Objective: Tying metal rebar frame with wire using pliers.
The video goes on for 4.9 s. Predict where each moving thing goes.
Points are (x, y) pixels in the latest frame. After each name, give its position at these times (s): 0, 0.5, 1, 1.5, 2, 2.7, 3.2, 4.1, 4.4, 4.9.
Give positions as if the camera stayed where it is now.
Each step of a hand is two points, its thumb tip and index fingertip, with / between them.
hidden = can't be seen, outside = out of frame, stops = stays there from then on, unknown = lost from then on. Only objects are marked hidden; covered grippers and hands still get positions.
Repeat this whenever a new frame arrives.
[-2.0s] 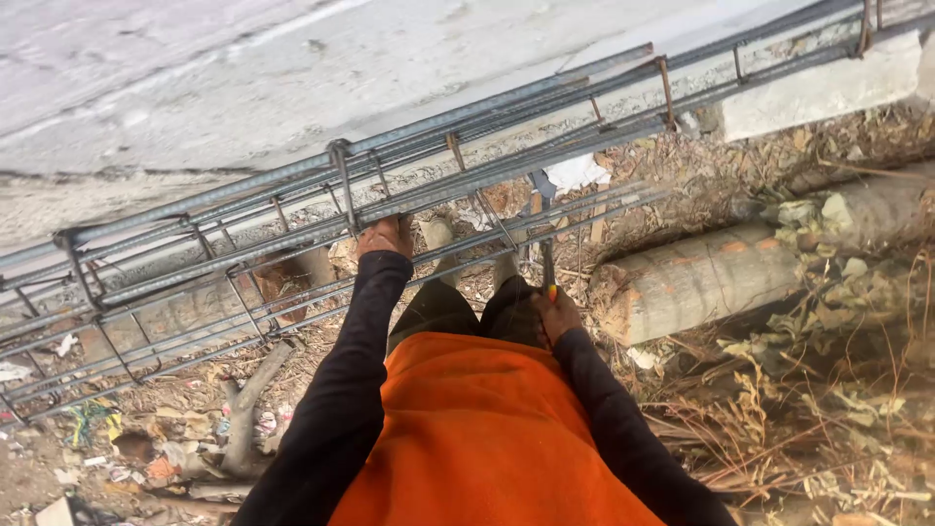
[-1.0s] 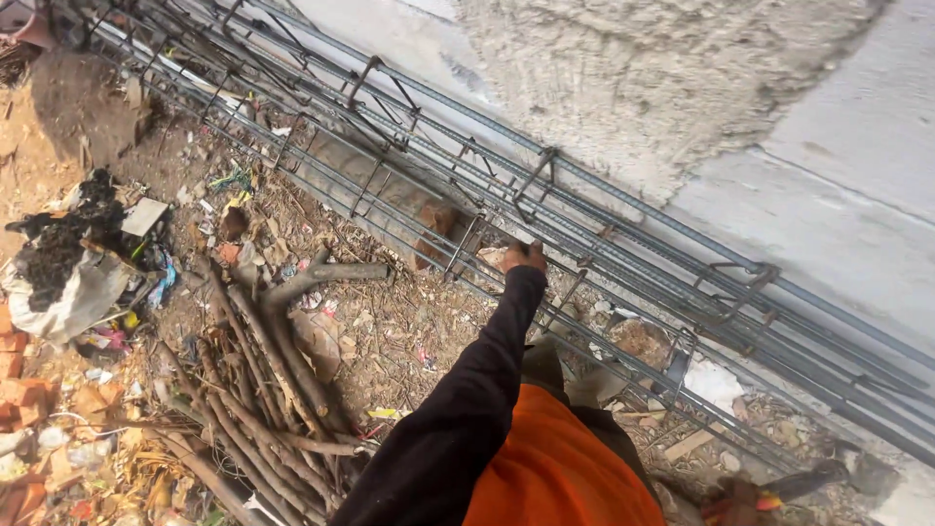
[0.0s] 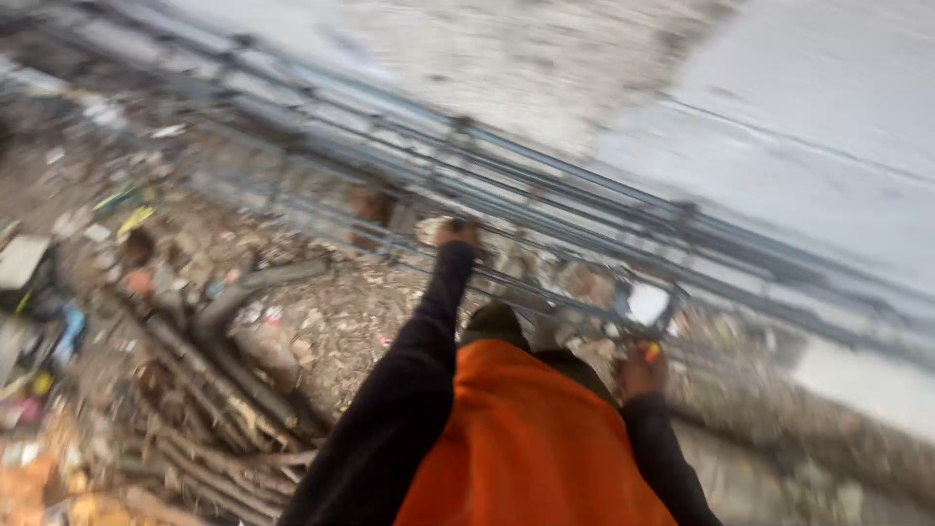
pliers with red and yellow handles: (653, 339) (646, 397) (629, 373) (630, 385) (622, 375) (643, 396) (605, 400) (617, 403) (616, 397) (673, 349)
left hand: (480, 217)/(460, 221) (479, 215)/(473, 222) (478, 210)/(478, 220) (469, 206)/(469, 218) (479, 208)/(485, 225) (593, 313)/(589, 307) (630, 333)/(615, 327) (619, 335)/(622, 334) (614, 327)/(620, 326) (505, 240)/(501, 241)
right hand: (635, 352)/(636, 352) (635, 398)/(630, 403) (621, 382)/(610, 384) (626, 383)/(612, 385) (620, 382)/(606, 390) (629, 407)/(637, 402) (598, 408)/(586, 411) (631, 410)/(611, 410) (619, 409)/(606, 399) (662, 373)/(666, 371)

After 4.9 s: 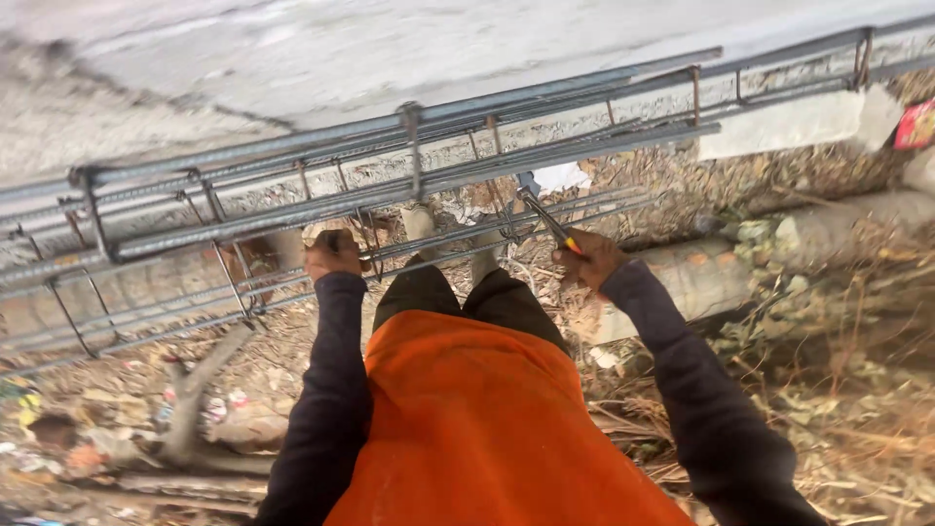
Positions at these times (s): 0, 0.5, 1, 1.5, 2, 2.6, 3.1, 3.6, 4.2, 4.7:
pliers with red and yellow handles: (554, 228) (548, 205) (570, 287) (580, 233) (542, 211) (538, 197) (508, 241) (501, 261) (563, 259) (547, 283)
left hand: (346, 228)/(344, 230) (360, 216)/(375, 222) (352, 218)/(358, 217) (355, 222)/(365, 233) (344, 239)/(352, 242) (359, 239)/(361, 232) (357, 219)/(354, 212) (356, 207)/(358, 210) (363, 223)/(360, 225) (370, 228)/(359, 225)
right hand: (555, 257)/(560, 251) (563, 234)/(568, 227) (574, 291)/(568, 292) (580, 255)/(578, 252) (548, 202)/(547, 224) (541, 192)/(543, 217) (510, 241)/(517, 252) (504, 265)/(506, 267) (563, 260)/(558, 269) (547, 283)/(543, 286)

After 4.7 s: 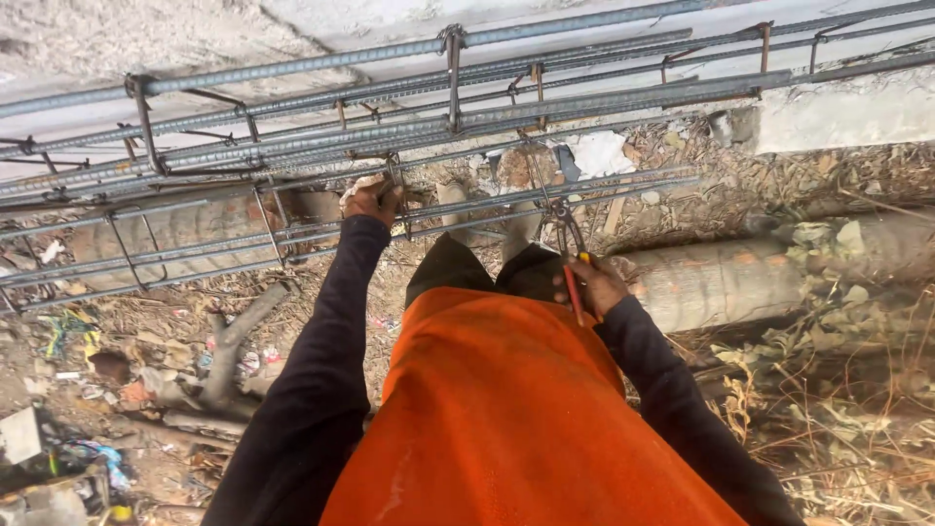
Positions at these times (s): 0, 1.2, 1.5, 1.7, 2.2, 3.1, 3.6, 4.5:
pliers with red and yellow handles: (574, 259) (556, 259) (546, 260) (534, 265) (614, 279) (581, 256) (550, 266) (555, 264)
left hand: (402, 190)/(391, 187) (535, 170)/(534, 175) (536, 167)/(535, 175) (534, 163)/(537, 170) (537, 157)/(539, 165) (523, 157)/(517, 159) (529, 159)/(516, 161) (526, 174)/(510, 173)
right hand: (574, 258)/(570, 262) (548, 274)/(550, 282) (548, 281)/(565, 267) (520, 284)/(552, 275) (613, 269)/(605, 267) (561, 265)/(559, 268) (561, 259)/(552, 261) (561, 265)/(553, 274)

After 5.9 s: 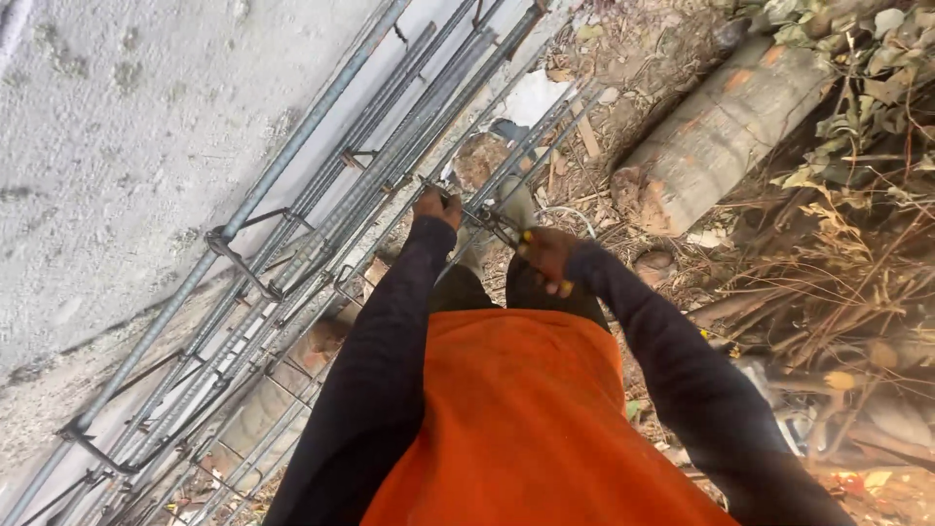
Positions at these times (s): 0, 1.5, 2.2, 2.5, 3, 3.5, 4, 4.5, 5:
pliers with red and yellow handles: (514, 238) (500, 228) (494, 253) (441, 259) (373, 257) (372, 261) (370, 255) (409, 253) (457, 266)
left hand: (456, 195)/(446, 199) (455, 193)/(446, 194) (418, 242)/(432, 235) (345, 288)/(341, 299) (354, 286)/(355, 286) (344, 302)/(347, 302) (344, 290)/(357, 295) (344, 297)/(346, 298) (395, 270)/(413, 258)
right hand: (526, 236)/(528, 232) (506, 229)/(513, 233) (474, 253)/(487, 261) (434, 270)/(432, 258) (369, 261)/(349, 240) (367, 268)/(365, 251) (365, 265)/(371, 250) (405, 264)/(397, 253) (439, 281)/(441, 255)

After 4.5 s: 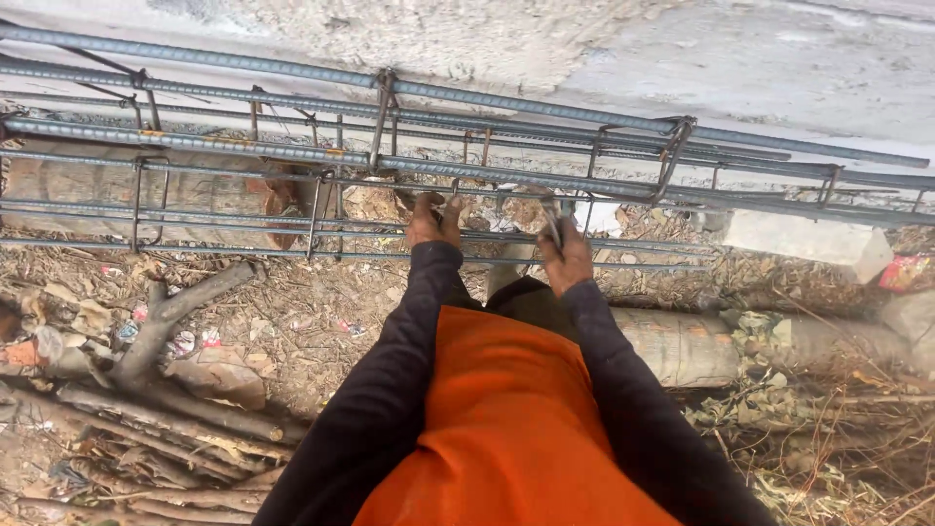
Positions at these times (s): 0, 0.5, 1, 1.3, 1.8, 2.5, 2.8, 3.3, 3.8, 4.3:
pliers with red and yellow handles: (555, 234) (576, 278) (584, 259) (587, 263) (560, 245) (453, 260) (486, 212) (477, 184) (484, 175) (473, 178)
left hand: (456, 201)/(444, 200) (491, 223)/(494, 227) (462, 201)/(446, 188) (442, 202)/(439, 194) (453, 201)/(445, 208) (445, 216)/(440, 200) (429, 202)/(431, 198) (444, 218)/(435, 188) (449, 227)/(443, 192) (440, 225)/(435, 173)
right hand: (543, 237)/(544, 223) (559, 275)/(566, 258) (582, 254)/(572, 243) (583, 256)/(578, 248) (537, 257)/(543, 254) (450, 268)/(447, 255) (477, 223)/(479, 219) (465, 195)/(478, 200) (471, 192)/(496, 198) (460, 196)/(477, 207)

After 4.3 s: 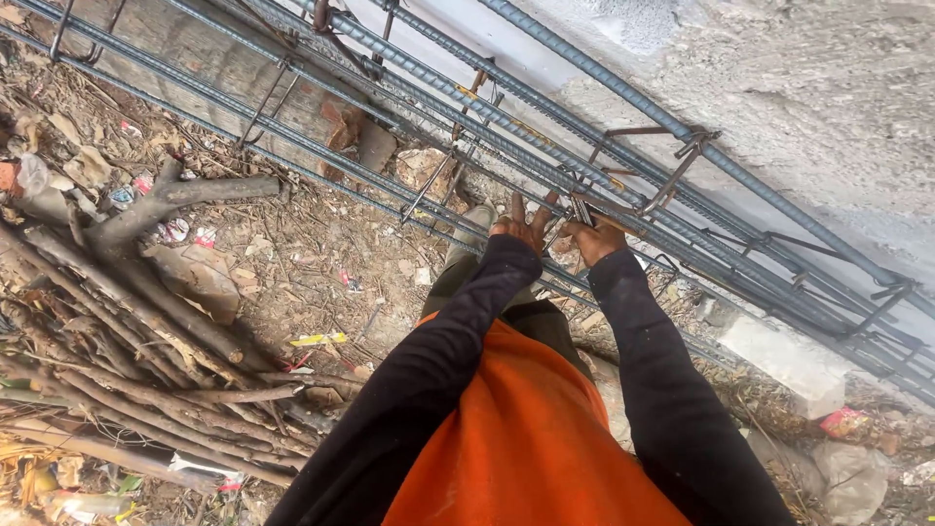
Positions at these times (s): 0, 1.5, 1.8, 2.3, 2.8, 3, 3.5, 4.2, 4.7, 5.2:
pliers with red and yellow handles: (583, 213) (595, 253) (600, 258) (603, 263) (604, 263) (610, 261) (606, 260) (594, 265) (609, 296) (584, 273)
left hand: (531, 243)/(548, 193) (553, 228)/(574, 208) (557, 229)/(571, 210) (558, 231)/(560, 217) (553, 231)/(578, 219) (546, 229)/(574, 218) (529, 226)/(557, 213) (533, 224)/(547, 217) (540, 221)/(564, 210) (560, 212)/(568, 205)
right hand: (565, 225)/(571, 239) (583, 260)/(579, 256) (594, 257)/(598, 252) (596, 264)/(600, 268) (595, 265)/(594, 262) (598, 263)/(597, 259) (599, 253)/(603, 256) (598, 271)/(600, 270) (599, 295)/(601, 296) (580, 283)/(585, 288)

